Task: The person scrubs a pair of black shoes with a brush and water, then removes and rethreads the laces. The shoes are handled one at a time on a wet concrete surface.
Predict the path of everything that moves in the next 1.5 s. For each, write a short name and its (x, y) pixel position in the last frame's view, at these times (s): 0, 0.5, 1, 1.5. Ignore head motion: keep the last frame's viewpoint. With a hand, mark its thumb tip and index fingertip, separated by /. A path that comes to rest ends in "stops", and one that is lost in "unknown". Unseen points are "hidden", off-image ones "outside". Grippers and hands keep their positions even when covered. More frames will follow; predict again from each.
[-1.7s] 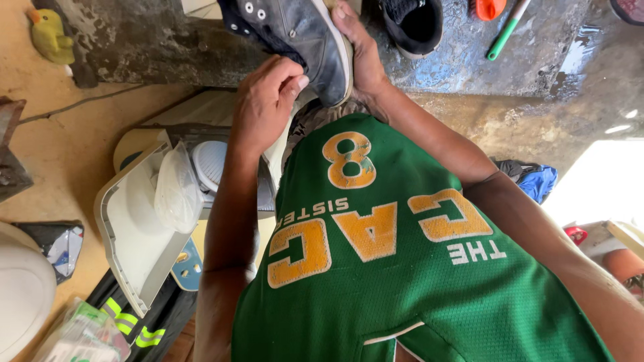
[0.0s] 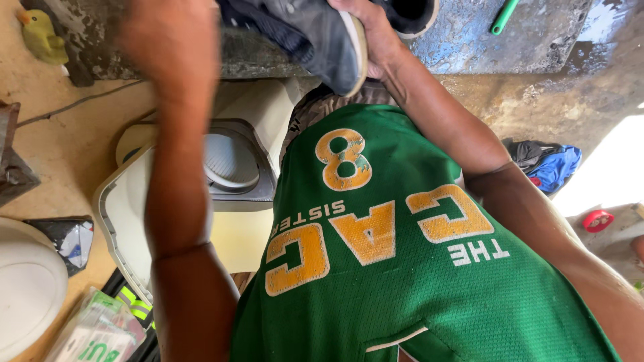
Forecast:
black sneaker with white sole: (312, 38) (331, 34) (327, 30) (363, 30)
black shoelace: hidden (67, 1) outside outside
left hand: outside (58, 14)/outside (320, 41)/(310, 31) outside
right hand: (342, 4)/(316, 17) (370, 0)/(335, 11) outside/(329, 4) outside

